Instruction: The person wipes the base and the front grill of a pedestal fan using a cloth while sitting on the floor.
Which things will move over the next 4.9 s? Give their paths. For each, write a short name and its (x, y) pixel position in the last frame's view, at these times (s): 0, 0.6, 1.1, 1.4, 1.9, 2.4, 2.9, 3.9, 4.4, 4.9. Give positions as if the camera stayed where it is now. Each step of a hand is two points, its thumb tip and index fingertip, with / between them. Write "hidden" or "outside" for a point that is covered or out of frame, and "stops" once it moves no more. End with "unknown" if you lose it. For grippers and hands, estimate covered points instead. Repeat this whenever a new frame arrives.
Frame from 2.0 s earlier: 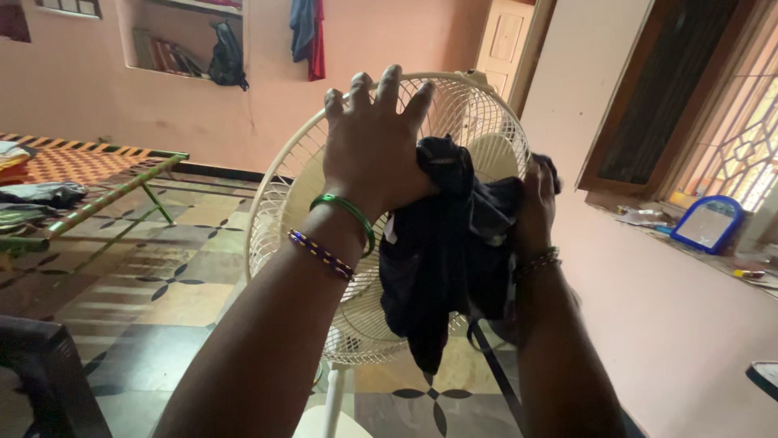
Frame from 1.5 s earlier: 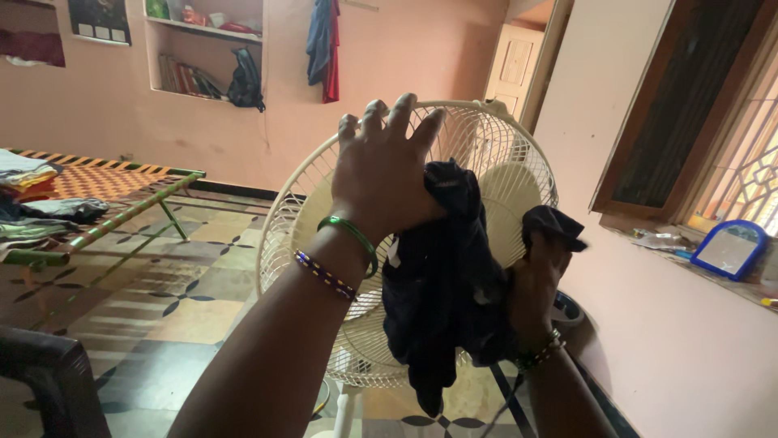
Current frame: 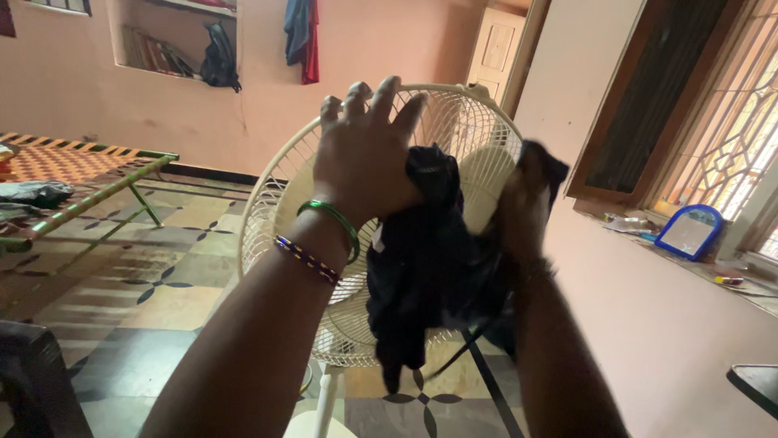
dark navy cloth: (435, 262) (389, 292) (354, 373) (324, 329) (324, 357) (317, 356) (307, 346) (281, 356) (281, 353) (339, 378)
left hand: (430, 181)/(416, 87) (392, 232)/(405, 149) (267, 352)/(275, 339) (229, 246)/(222, 242) (268, 325)/(255, 278) (268, 326)/(258, 289) (268, 314)/(256, 284) (236, 305)/(267, 292) (239, 305)/(266, 288) (270, 317)/(263, 291)
right hand: (511, 177)/(513, 162) (409, 284)/(435, 251) (387, 311)/(404, 269) (359, 257)/(373, 210) (321, 330)/(311, 318) (350, 338)/(337, 308) (292, 327)/(274, 302) (254, 304)/(255, 294) (251, 312)/(246, 291) (362, 331)/(364, 318)

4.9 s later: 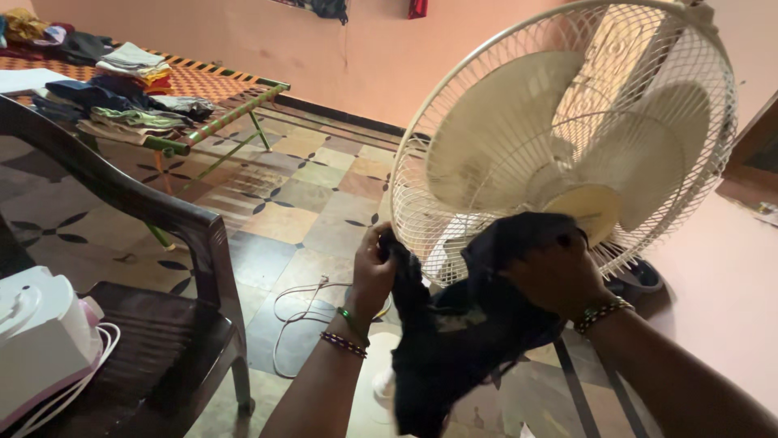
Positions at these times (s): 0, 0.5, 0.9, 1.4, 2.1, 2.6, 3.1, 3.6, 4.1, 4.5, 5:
dark navy cloth: (468, 316) (413, 292) (441, 321) (441, 320) (443, 344) (469, 318) (453, 333) (477, 350) (516, 336) (537, 335) (597, 180)
left hand: (401, 247)/(397, 221) (398, 253)/(397, 233) (407, 264)/(414, 246) (399, 255)/(399, 252) (397, 252)/(401, 246) (396, 248)/(403, 244) (416, 293)/(408, 273) (449, 299)/(447, 283) (443, 293)/(438, 278) (439, 305)/(434, 304) (648, 103)/(672, 50)
right hand: (501, 276)/(501, 264) (433, 272)/(415, 256) (458, 287)/(440, 269) (507, 304)/(496, 302) (479, 309)/(470, 304) (519, 291)/(522, 272) (537, 289)/(511, 264) (534, 292)/(493, 274) (601, 274)/(574, 256) (636, 297)/(636, 272) (731, 118)/(777, 98)

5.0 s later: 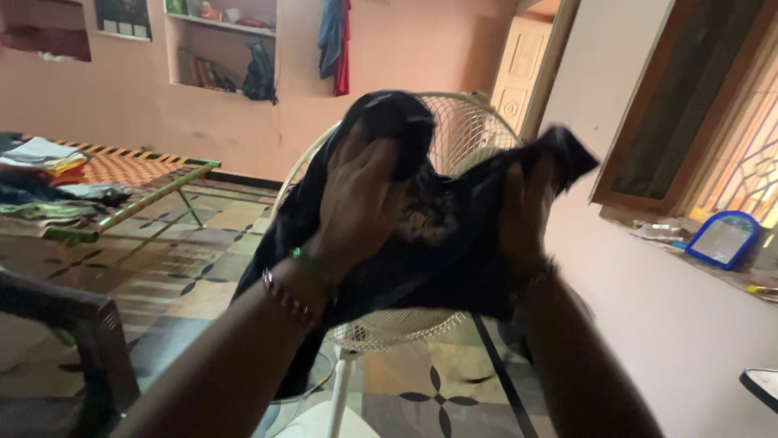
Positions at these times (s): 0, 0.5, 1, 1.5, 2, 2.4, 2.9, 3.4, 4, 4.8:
dark navy cloth: (413, 231) (429, 213) (424, 243) (431, 210) (433, 238) (429, 214) (438, 220) (438, 210) stops
left hand: (400, 175)/(403, 138) (440, 154)/(438, 124) (437, 212)/(456, 191) (443, 145)/(424, 111) (444, 213)/(441, 166) (439, 134)/(417, 104) (443, 152)/(420, 111) (444, 134)/(425, 89) (450, 129)/(425, 70) (446, 119)/(422, 86)
right hand: (515, 171)/(547, 152) (483, 106)/(494, 109) (484, 109)/(497, 101) (483, 108)/(497, 97) (482, 106)/(493, 100) (479, 107)/(491, 100) (475, 106)/(490, 96) (480, 108)/(485, 107) (479, 116)/(487, 94) (475, 121)/(483, 98)

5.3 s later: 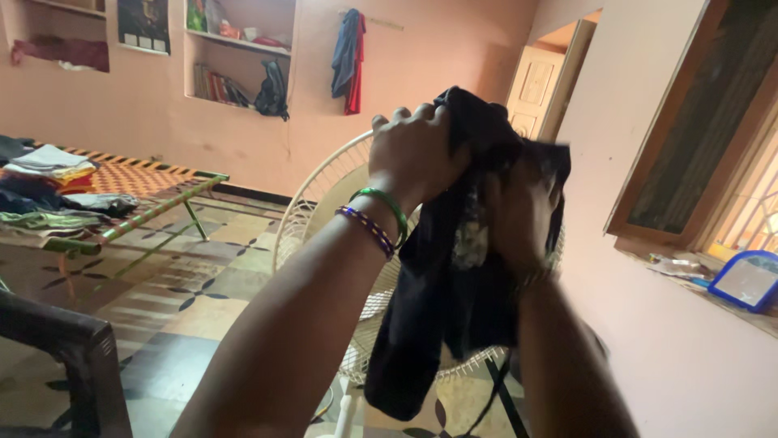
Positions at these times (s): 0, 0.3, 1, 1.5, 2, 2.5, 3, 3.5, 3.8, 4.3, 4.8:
dark navy cloth: (462, 249) (460, 253) (473, 244) (475, 258) (464, 255) (452, 262) (469, 249) (491, 269) (460, 263) (452, 254) (447, 244)
left hand: (470, 151)/(437, 120) (471, 154)/(438, 116) (479, 157)/(441, 118) (478, 162)/(439, 123) (478, 161)/(438, 126) (480, 165)/(439, 128) (476, 162)/(437, 124) (448, 276)/(427, 229) (372, 236)/(357, 207) (392, 232)/(393, 184) (412, 189)/(405, 147)
right hand: (486, 179)/(502, 166) (486, 192)/(511, 168) (519, 223)/(547, 199) (566, 201)/(556, 191) (529, 254)/(547, 250) (487, 315)/(512, 299) (535, 185)/(546, 162) (524, 141)/(531, 134) (524, 144)/(533, 126) (523, 147)/(532, 129) (529, 139)/(535, 121)

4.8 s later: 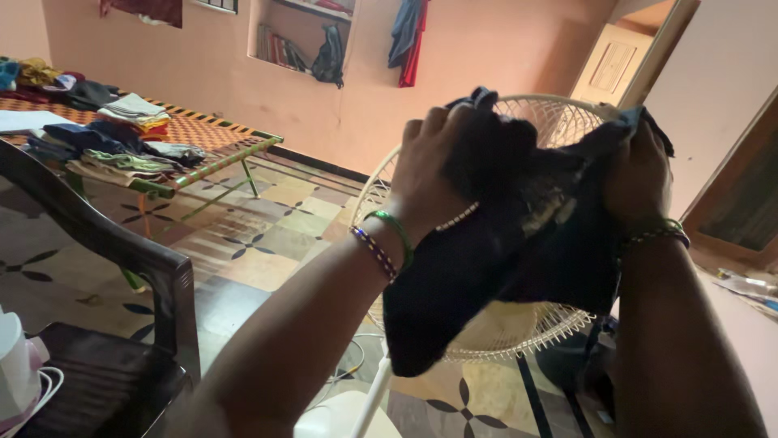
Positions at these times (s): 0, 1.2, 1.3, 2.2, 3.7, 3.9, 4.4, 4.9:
dark navy cloth: (511, 225) (471, 240) (457, 235) (426, 252) (507, 407) (517, 397) (499, 396) (503, 400)
left hand: (487, 164)/(486, 119) (474, 180)/(450, 137) (468, 184)/(450, 132) (455, 208)/(443, 167) (545, 361)/(544, 352) (543, 352)/(544, 335) (539, 355)/(551, 330) (532, 369)/(541, 345)
right hand: (619, 125)/(627, 107) (549, 224)/(562, 204) (496, 263)/(516, 256) (433, 337)/(446, 327) (563, 349)/(572, 330) (561, 346)/(569, 327) (572, 323)/(552, 310) (580, 324)/(559, 308)

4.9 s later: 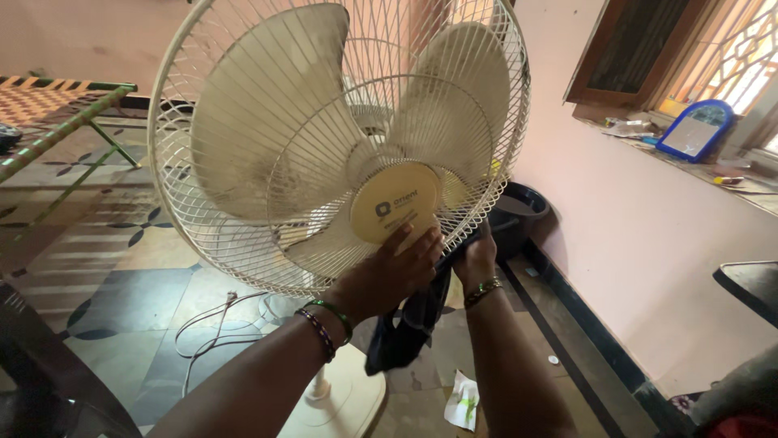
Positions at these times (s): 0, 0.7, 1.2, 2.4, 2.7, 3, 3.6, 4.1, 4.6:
dark navy cloth: (413, 314) (416, 312) (387, 338) (426, 315) (415, 320) (413, 320) (415, 307) (353, 234) (334, 150)
left hand: (426, 279)/(432, 252) (421, 280)/(431, 253) (420, 279)/(427, 256) (415, 281)/(425, 255) (416, 282)/(425, 256) (415, 281)/(428, 254) (409, 280)/(422, 257) (287, 127)/(281, 128) outside
right hand: (480, 214)/(459, 204) (485, 215)/(463, 204) (446, 255)/(443, 235) (467, 246)/(470, 238) (481, 236)/(475, 226) (471, 243)/(467, 227) (439, 236)/(470, 207) (389, 162)/(413, 101) outside

